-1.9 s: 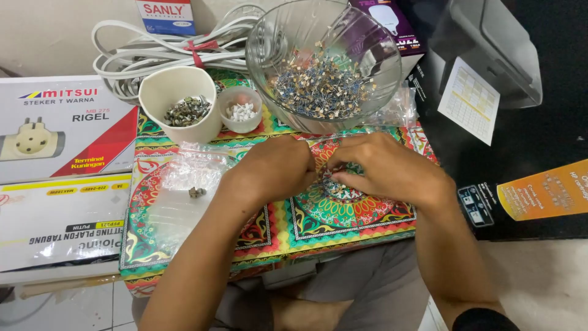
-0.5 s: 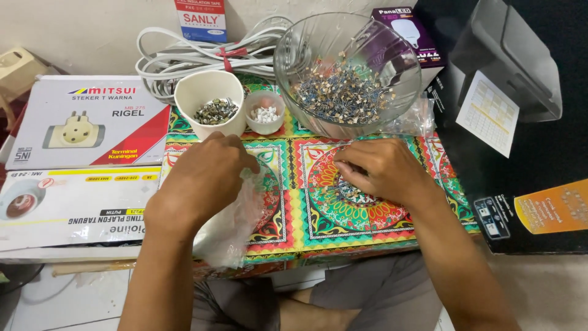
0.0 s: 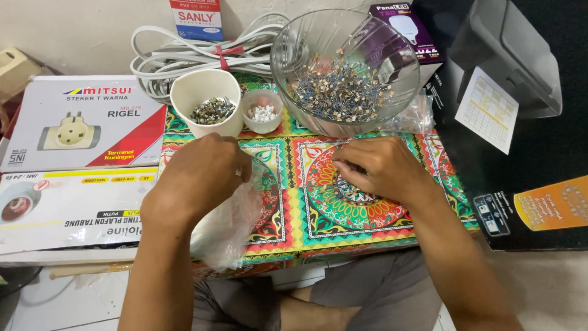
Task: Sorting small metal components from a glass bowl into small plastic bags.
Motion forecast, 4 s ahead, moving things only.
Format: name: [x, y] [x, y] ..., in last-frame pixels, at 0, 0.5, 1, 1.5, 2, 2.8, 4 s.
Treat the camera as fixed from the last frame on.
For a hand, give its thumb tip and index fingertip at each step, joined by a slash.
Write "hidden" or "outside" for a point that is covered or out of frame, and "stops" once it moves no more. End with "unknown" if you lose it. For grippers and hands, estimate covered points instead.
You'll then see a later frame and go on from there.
small clear plastic zip bag: [246, 188] [243, 185] [273, 174] [321, 171] [329, 167] [331, 153] [335, 160]
left hand: [235, 183]/[241, 186] [230, 168]/[228, 170] [246, 154]/[254, 152] [315, 143]/[320, 147] [336, 139]/[328, 148] [327, 153]/[313, 164] [356, 165]/[357, 128]
right hand: [336, 159]/[338, 164] [334, 161]/[336, 164] [338, 159]/[335, 158] [347, 160]/[337, 162] [342, 163]/[335, 165] [349, 155]/[351, 152] [349, 165]/[350, 162]

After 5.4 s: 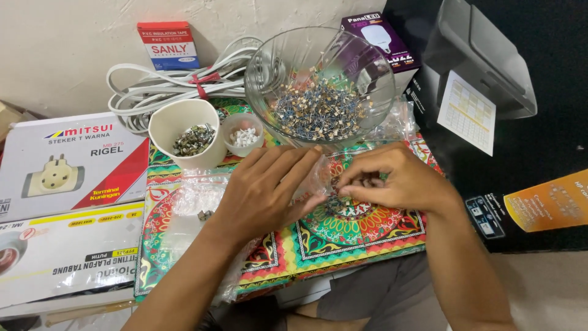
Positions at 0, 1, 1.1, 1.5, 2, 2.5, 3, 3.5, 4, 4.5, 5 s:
bunch of small metal components: [335, 194] [337, 184] [338, 181] [343, 174] [336, 176] [339, 181] [339, 190] [343, 171] [340, 174] [359, 156] [335, 167]
left hand: [326, 190]/[319, 152] [326, 188]/[315, 146] [323, 188]/[314, 147] [333, 203]/[314, 150] [333, 203]/[318, 154] [329, 200]/[313, 149] [329, 198]/[314, 148] [326, 197]/[312, 146] [325, 196]/[314, 148] [328, 203]/[316, 153] [331, 202]/[316, 152]
right hand: [342, 191]/[339, 191] [344, 179]/[338, 176] [344, 177]/[338, 172] [349, 175]/[340, 166] [335, 173]/[334, 169] [343, 180]/[335, 177] [337, 186]/[334, 183] [346, 170]/[339, 165] [346, 175]/[338, 172] [358, 156]/[360, 149] [342, 170]/[341, 177]

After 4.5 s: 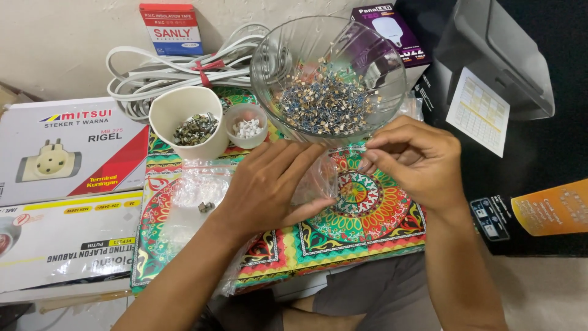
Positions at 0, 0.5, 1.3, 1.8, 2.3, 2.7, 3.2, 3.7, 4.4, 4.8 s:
bunch of small metal components: [365, 153] [341, 163] [343, 181] [338, 172] [344, 156] [342, 162] [336, 167] [341, 178] [346, 164] [349, 156]
left hand: [334, 199]/[324, 147] [337, 198]/[324, 146] [336, 195]/[324, 145] [334, 195]/[320, 141] [336, 192]/[321, 141] [336, 194]/[326, 146] [340, 197]/[328, 149] [333, 188]/[317, 140] [329, 187]/[315, 138] [334, 192]/[321, 140]
right hand: [366, 152]/[368, 145] [350, 165]/[348, 173] [332, 183]/[332, 179] [339, 172]/[333, 168] [352, 157]/[351, 151] [350, 164]/[355, 159] [340, 166]/[335, 161] [349, 175]/[348, 170] [324, 210]/[322, 205] [353, 158]/[354, 153]

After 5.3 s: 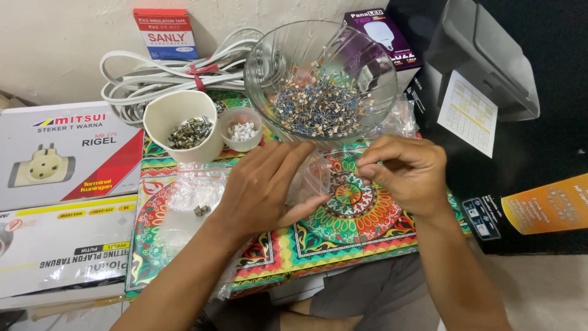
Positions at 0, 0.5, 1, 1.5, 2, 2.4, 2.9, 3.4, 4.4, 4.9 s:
bunch of small metal components: [356, 167] [347, 154] [347, 159] [341, 173] [339, 173] [339, 171] [338, 167] [358, 156] [337, 180] [336, 172]
right hand: [358, 170]/[361, 166] [355, 165]/[350, 143] [352, 167]/[357, 151] [344, 173]/[352, 165] [338, 173]/[330, 165] [335, 183]/[328, 180] [343, 168]/[341, 162] [365, 149]/[369, 147] [331, 177]/[328, 175] [331, 181]/[329, 182]

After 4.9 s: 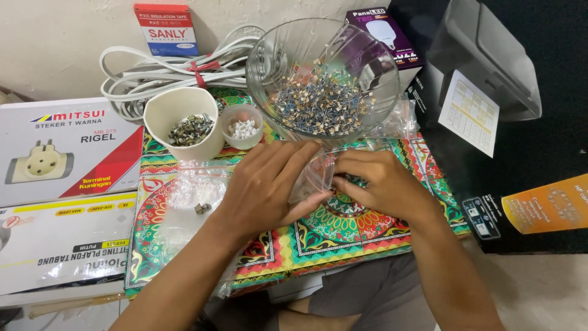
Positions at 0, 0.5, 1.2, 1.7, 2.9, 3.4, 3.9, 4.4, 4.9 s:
small clear plastic zip bag: [313, 177] [315, 177] [318, 184] [318, 185] [324, 186] [312, 173] [312, 174] [315, 179] [319, 183]
bunch of small metal components: [338, 170] [338, 161] hidden hidden hidden hidden [336, 170] [354, 153] [339, 172]
left hand: [331, 192]/[320, 143] [331, 191]/[321, 144] [336, 198]/[326, 149] [339, 205]/[330, 152] [340, 206]/[338, 162] [330, 186]/[318, 142] [331, 190]/[318, 137] [335, 195]/[319, 144] [337, 204]/[326, 152]
right hand: [332, 179]/[330, 179] [340, 161]/[336, 159] [338, 174]/[329, 181] [336, 179]/[330, 185] [332, 195]/[325, 182] [325, 190]/[321, 182] [334, 173]/[330, 169] [358, 154]/[369, 152] [340, 172]/[337, 170]

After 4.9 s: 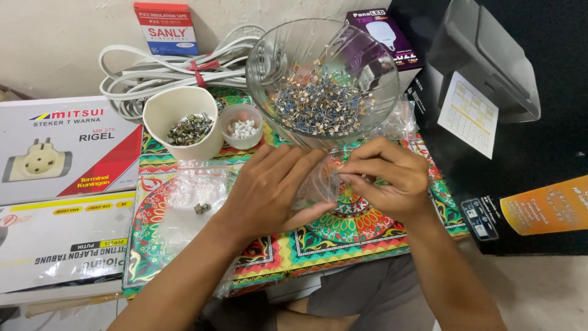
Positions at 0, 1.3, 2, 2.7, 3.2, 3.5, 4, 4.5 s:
bunch of small metal components: [338, 173] [334, 180] [334, 171] [352, 174] [343, 162] [361, 155] [351, 161] [329, 167]
left hand: [337, 204]/[326, 153] [329, 190]/[318, 142] [330, 190]/[317, 142] [332, 189]/[319, 144] stops
right hand: [340, 173]/[337, 170] [331, 182]/[327, 179] [344, 169]/[334, 174] [363, 167]/[354, 178] [350, 165]/[344, 164] [364, 155]/[364, 152] [351, 160]/[355, 168] [346, 192]/[334, 179]

